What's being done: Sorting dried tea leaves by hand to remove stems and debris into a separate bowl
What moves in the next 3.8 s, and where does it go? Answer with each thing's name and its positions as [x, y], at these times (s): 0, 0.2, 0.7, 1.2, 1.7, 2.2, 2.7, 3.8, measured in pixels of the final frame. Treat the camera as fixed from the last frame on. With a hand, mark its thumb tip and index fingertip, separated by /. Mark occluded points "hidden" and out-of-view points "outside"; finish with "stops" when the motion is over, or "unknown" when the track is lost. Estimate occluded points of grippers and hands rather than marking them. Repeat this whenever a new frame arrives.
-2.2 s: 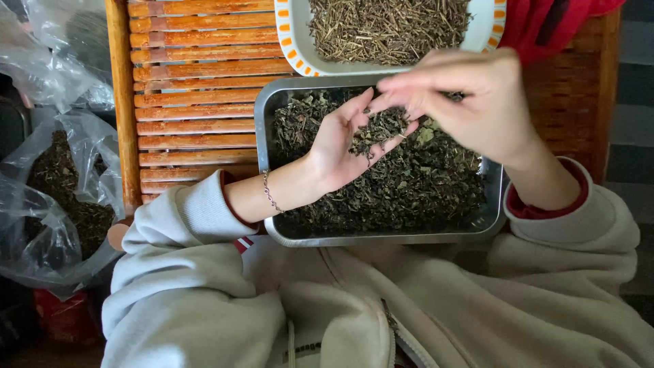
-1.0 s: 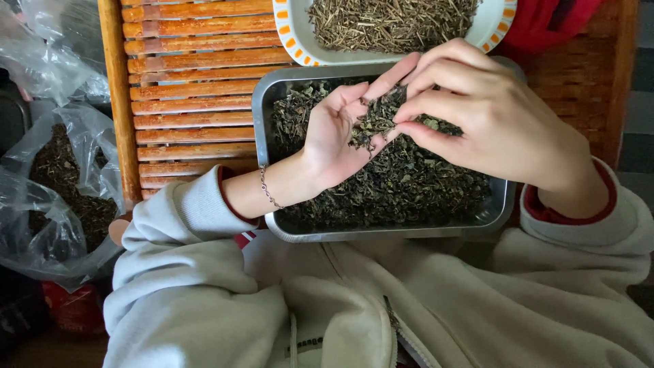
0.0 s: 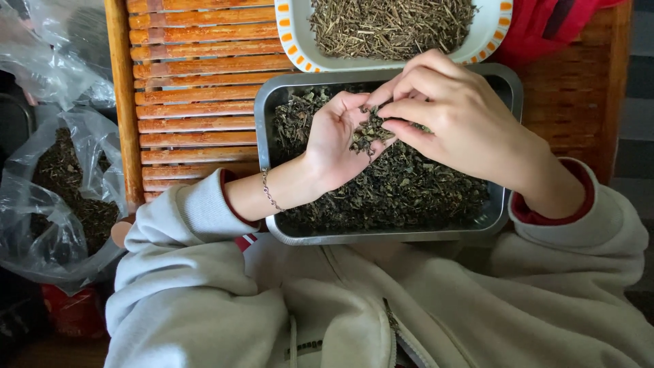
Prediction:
handful of dried tea leaves: [370, 131] [370, 130] [374, 133] [383, 129] [384, 125] [384, 127] [386, 130] [382, 124]
left hand: [365, 101]/[371, 100] [367, 100]/[375, 106] [379, 111]/[384, 104] [394, 103]/[415, 86] [393, 93]/[414, 87] [394, 93]/[414, 87] [396, 93]/[421, 96] [377, 86]/[418, 66]
right hand: [382, 117]/[387, 111] [381, 118]/[388, 118] [385, 114]/[391, 105] [401, 95]/[409, 92] [406, 78]/[417, 81] [394, 84]/[408, 76] [398, 87]/[411, 83] [424, 63]/[423, 62]

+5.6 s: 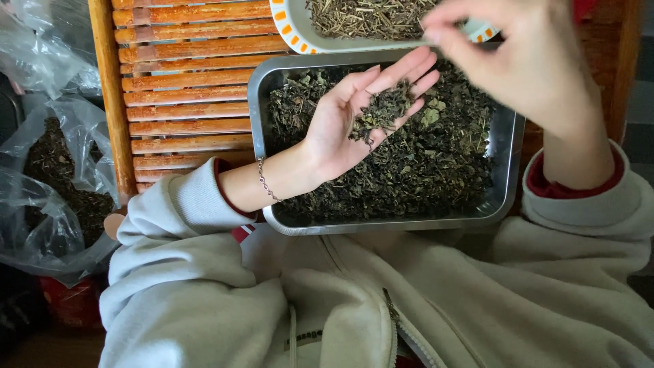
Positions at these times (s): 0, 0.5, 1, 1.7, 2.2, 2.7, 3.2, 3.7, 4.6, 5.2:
handful of dried tea leaves: [382, 110] [379, 115] [379, 118] [384, 118] [384, 123] [379, 125] [371, 129] [365, 129] [368, 122] [369, 124]
left hand: [378, 71]/[425, 55] [376, 70]/[408, 61] [379, 72]/[411, 74] [395, 87]/[408, 85] [402, 115]/[431, 79] [401, 99]/[421, 84] [380, 88]/[394, 93] [376, 94]/[378, 100] [376, 84]/[387, 88] [383, 85]/[391, 94]
right hand: [421, 32]/[425, 37] [389, 88]/[386, 78] [396, 96]/[398, 88] [404, 82]/[387, 67] [411, 52]/[418, 48] [395, 109]/[398, 94] [376, 150]/[370, 120] [363, 133]/[363, 118] [386, 137]/[371, 105] [384, 116]/[388, 110]

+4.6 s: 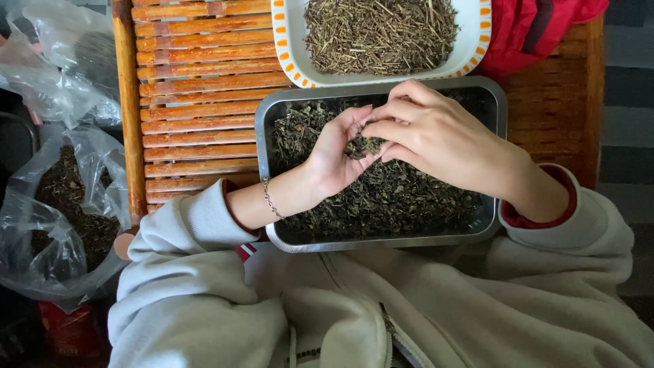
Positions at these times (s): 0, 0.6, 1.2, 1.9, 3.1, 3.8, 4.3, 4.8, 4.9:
left hand: [370, 111]/[380, 115] [376, 113]/[384, 120] [374, 118]/[390, 118] [377, 118]/[378, 127] [366, 101]/[402, 94] [365, 101]/[400, 97] [368, 105]/[400, 112] stops
right hand: [380, 157]/[366, 129] [377, 138]/[381, 133] [368, 161]/[357, 140] [375, 145]/[361, 139] [394, 131]/[386, 122] [382, 156]/[388, 148] [385, 159]/[397, 158] [385, 160]/[391, 155] [384, 161]/[385, 151]

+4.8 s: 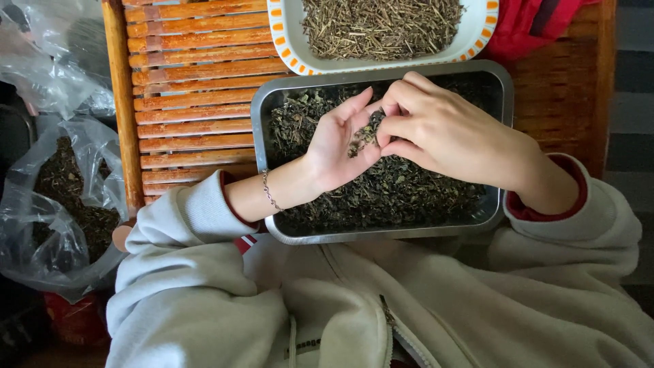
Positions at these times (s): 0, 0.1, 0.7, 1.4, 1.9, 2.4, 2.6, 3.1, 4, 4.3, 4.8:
handful of dried tea leaves: [366, 133] [365, 133] [368, 136] [365, 137] [366, 141] [380, 125] [380, 126] [379, 122] [373, 125] stops
left hand: [370, 94]/[402, 102] [370, 93]/[401, 103] [371, 94]/[399, 112] [371, 93]/[403, 103] [373, 94]/[411, 97] [375, 91]/[422, 86] [375, 90]/[422, 86] [370, 88]/[416, 80] [364, 84]/[407, 82] [365, 88]/[403, 85] [366, 91]/[399, 88]
right hand: [385, 149]/[391, 144] [384, 150]/[385, 140] [387, 153]/[402, 150] [385, 140]/[384, 141] [388, 134]/[363, 128] [418, 64]/[409, 43] [419, 68]/[409, 47] [414, 36]/[415, 44] [400, 123]/[402, 116] [392, 127]/[401, 119] [389, 131]/[398, 125]

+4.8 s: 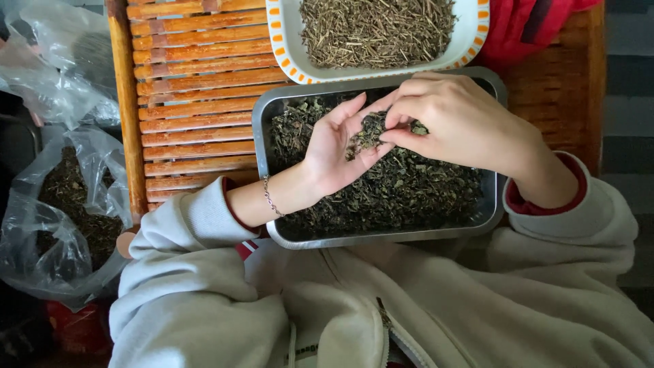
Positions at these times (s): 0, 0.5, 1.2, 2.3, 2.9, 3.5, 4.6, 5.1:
left hand: [363, 100]/[395, 96] [381, 112]/[397, 100] [387, 108]/[410, 107] [387, 111]/[406, 106] [386, 111]/[402, 105] [388, 111]/[406, 102] [378, 104]/[396, 99] [366, 92]/[402, 73]
right hand: [386, 137]/[395, 132] [388, 131]/[398, 132] [396, 112]/[406, 109] [395, 110]/[401, 107] [393, 111]/[396, 104] [403, 99]/[405, 104] [409, 88]/[410, 88] [416, 65]/[410, 59]

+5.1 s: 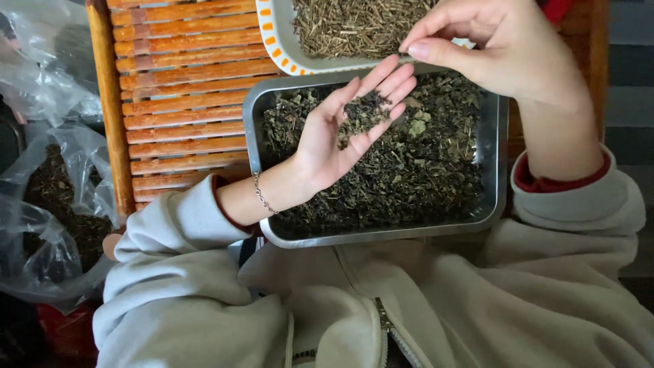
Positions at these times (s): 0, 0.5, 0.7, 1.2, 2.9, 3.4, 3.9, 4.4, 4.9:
handful of dried tea leaves: [364, 114] [365, 115] [365, 115] [365, 121] [359, 126] [360, 120] [359, 122] [360, 128] [350, 137]
left hand: [359, 82]/[397, 60] [360, 84]/[395, 64] [362, 85]/[394, 63] [358, 82]/[398, 70] [357, 85]/[395, 86] [358, 83]/[401, 67] [357, 85]/[396, 82] [355, 85]/[388, 98] [355, 88]/[376, 105]
right hand: [412, 51]/[406, 45] [396, 79]/[403, 83] [395, 102]/[391, 97] [390, 104]/[385, 101] [377, 121]/[388, 121] [420, 72]/[421, 68] [412, 61]/[411, 76] [376, 118]/[377, 113] [353, 128]/[353, 126]

